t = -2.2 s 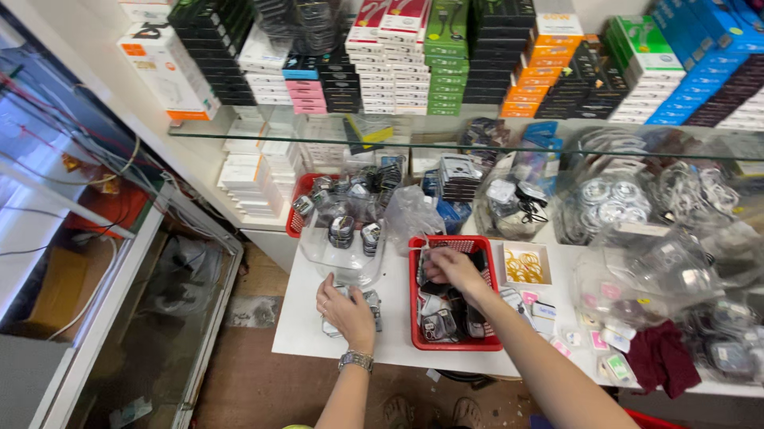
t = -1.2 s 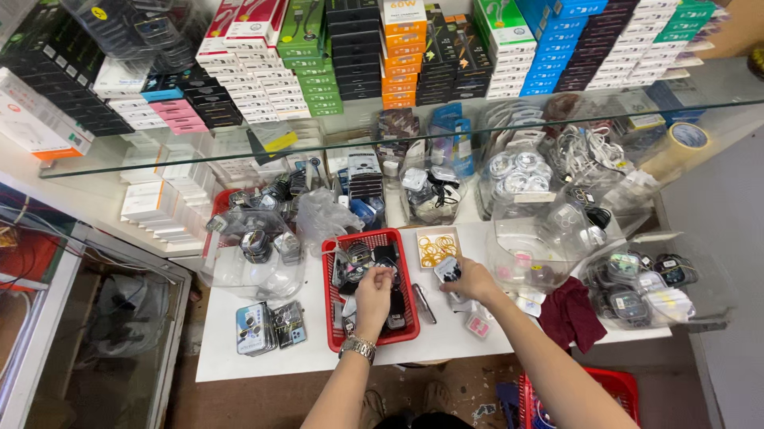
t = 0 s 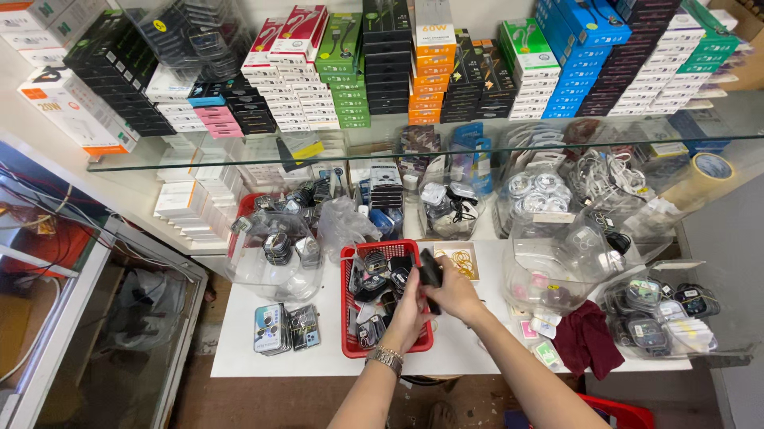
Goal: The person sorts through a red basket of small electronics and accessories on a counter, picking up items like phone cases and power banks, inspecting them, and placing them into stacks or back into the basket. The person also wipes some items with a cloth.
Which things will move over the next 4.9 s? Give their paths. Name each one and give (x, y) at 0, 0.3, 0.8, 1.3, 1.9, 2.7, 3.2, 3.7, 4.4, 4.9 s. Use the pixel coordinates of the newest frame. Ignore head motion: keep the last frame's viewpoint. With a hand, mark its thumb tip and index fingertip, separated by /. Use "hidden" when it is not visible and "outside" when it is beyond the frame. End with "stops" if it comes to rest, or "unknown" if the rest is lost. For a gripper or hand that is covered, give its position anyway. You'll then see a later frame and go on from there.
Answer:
stack of rectangular earphone cases: (429, 276) (383, 280) (321, 290) (327, 287) (355, 293) (305, 300) (303, 297) (350, 283) (361, 281) (364, 288)
left hand: (413, 273)/(433, 276) (357, 267)/(386, 256) (299, 271)/(318, 269) (312, 260)/(332, 263) (345, 260)/(373, 263) (301, 277)/(313, 273) (289, 280)/(315, 276) (344, 263)/(363, 260) (341, 265)/(361, 254) (353, 268)/(367, 259)
right hand: (425, 291)/(436, 266) (382, 273)/(403, 250) (372, 298)/(366, 273) (364, 244)/(363, 234) (368, 257)/(358, 249) (356, 287)/(370, 279) (374, 277)/(381, 276) (362, 281)/(364, 257) (371, 282)/(384, 247) (383, 275)/(385, 239)

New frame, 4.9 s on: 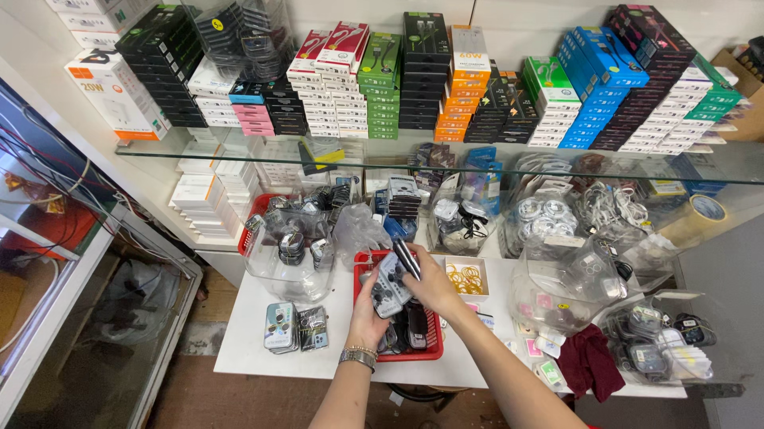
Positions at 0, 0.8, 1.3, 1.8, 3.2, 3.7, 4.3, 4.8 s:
stack of rectangular earphone cases: (390, 287) (378, 287) (394, 282) (411, 275) (397, 270) (367, 273) (307, 320) (311, 320)
left hand: (374, 270)/(385, 263) (374, 254)/(387, 258) (388, 251)/(405, 255) (411, 274)/(407, 275) (388, 270)/(396, 257) (369, 285)/(358, 263) (282, 314)/(267, 311) (282, 311)/(266, 299)
right hand: (405, 278)/(407, 244) (384, 322)/(366, 238) (391, 316)/(381, 230) (442, 248)/(449, 232) (427, 249)/(427, 255) (373, 279)/(367, 280) (311, 316)/(321, 310) (323, 288)/(326, 281)

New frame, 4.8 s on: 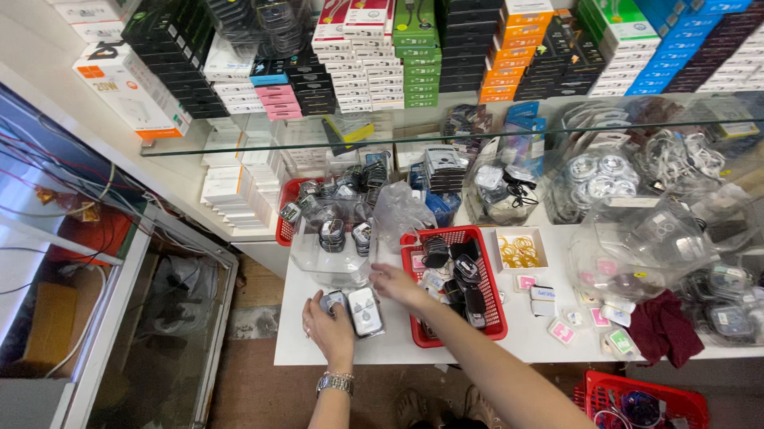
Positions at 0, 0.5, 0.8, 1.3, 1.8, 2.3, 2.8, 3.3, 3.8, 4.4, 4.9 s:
stack of small clear square cases: (467, 269) (466, 267) (457, 269) (468, 271) (457, 273) (462, 257) (465, 258) (438, 252) (412, 283) (437, 273) (430, 275)
small clear square earphone case: hidden hidden hidden (490, 235) (502, 235) (494, 238) (491, 244) hidden hidden (460, 260) (455, 263)
left hand: (336, 304)/(318, 293) (450, 266)/(448, 267) (453, 271)/(444, 267) (463, 262)/(454, 255) (455, 275)/(445, 265) (456, 265)/(450, 254) (458, 266)/(453, 255) (442, 239)/(447, 233) (411, 259)/(416, 266) (452, 265)/(449, 261) (445, 270)/(442, 263)
right hand: (373, 276)/(373, 268) (492, 255)/(483, 255) (489, 267)/(480, 265) (495, 236)/(495, 228) (512, 245)/(508, 220) (509, 242)/(502, 225) (503, 246)/(495, 229) (460, 244)/(452, 235) (469, 259)/(464, 252) (476, 252)/(464, 246) (519, 218)/(506, 211)

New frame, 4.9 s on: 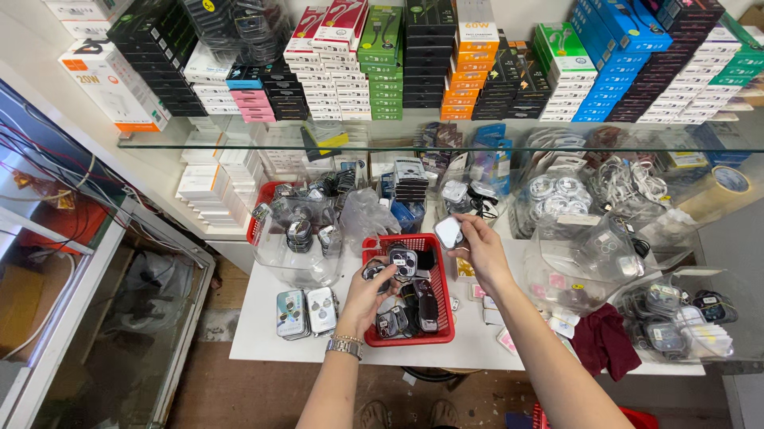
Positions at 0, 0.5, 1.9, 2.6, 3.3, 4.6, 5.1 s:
stack of small clear square cases: (380, 273) (382, 274) (379, 272) (370, 282) (379, 284) (412, 291) (423, 270)
small clear square earphone case: (403, 262) (404, 279) (407, 261) hidden hidden hidden hidden
left hand: (393, 268)/(392, 262) (395, 277)/(395, 271) (368, 249)/(386, 249) (367, 258)/(376, 258) (373, 255)/(388, 265) (415, 277)/(419, 273) (423, 267)/(423, 266)
right hand: (465, 223)/(455, 217) (409, 264)/(407, 259) (410, 257)/(408, 243) (415, 277)/(417, 272) (415, 258)/(407, 250) (408, 311)/(402, 269) (435, 264)/(443, 229)

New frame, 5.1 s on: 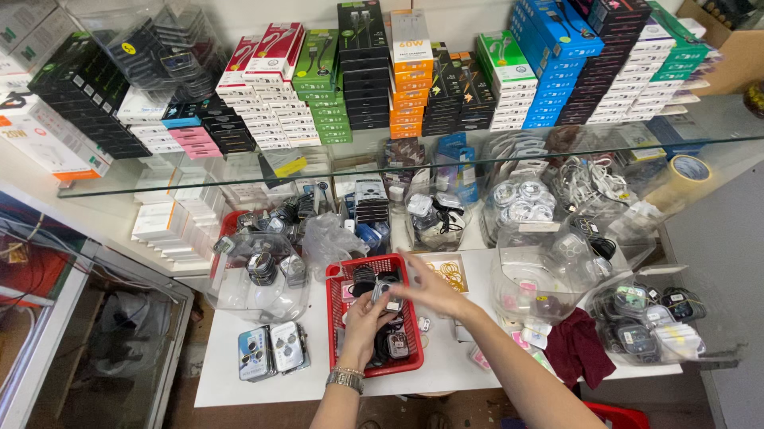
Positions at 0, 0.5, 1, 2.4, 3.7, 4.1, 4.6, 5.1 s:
stack of small clear square cases: (387, 298) (381, 283) (389, 279) (358, 330) (316, 325) (278, 340) stops
left hand: (386, 295)/(388, 293) (369, 288)/(382, 285) (385, 281)/(393, 277) (370, 325)/(352, 300) (321, 314)/(325, 306) (252, 345)/(261, 339) (339, 309)/(348, 306) (348, 318)/(358, 316)
right hand: (397, 291)/(404, 253) (446, 280)/(444, 277) (436, 273)/(442, 270) (363, 293)/(355, 293) (333, 313)/(330, 311) (287, 333)/(299, 325) (384, 318)/(396, 307) (384, 330)/(369, 318)

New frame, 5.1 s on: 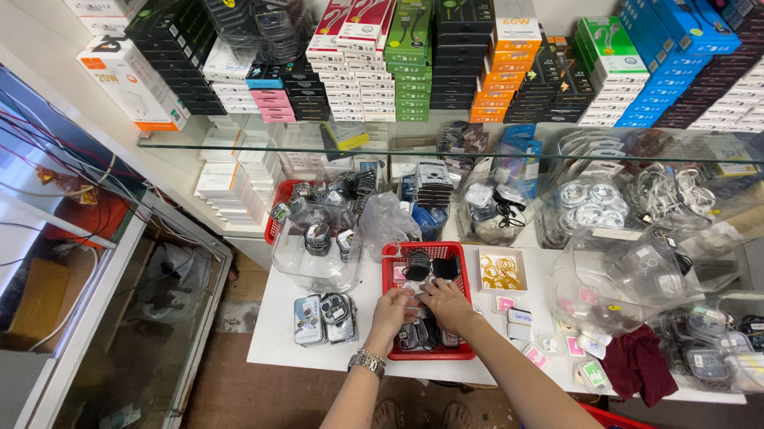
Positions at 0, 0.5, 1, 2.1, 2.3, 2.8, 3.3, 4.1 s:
black rounded square cases: hidden (432, 285) (435, 279) (438, 282) (439, 281) (433, 271) (463, 248) (485, 297)
left hand: (405, 294)/(413, 294) (418, 284)/(423, 276) (433, 290)/(423, 268) (429, 282)/(440, 280) (415, 266)/(433, 275) (419, 269)/(424, 269) (406, 274)/(410, 250) (490, 282)/(494, 287)
right hand: (436, 311)/(423, 298) (436, 301)/(430, 270) (446, 295)/(450, 289) (439, 289)/(433, 268) (443, 274)/(436, 265) (455, 257)/(447, 275) (477, 249)/(468, 248) (495, 292)/(494, 275)

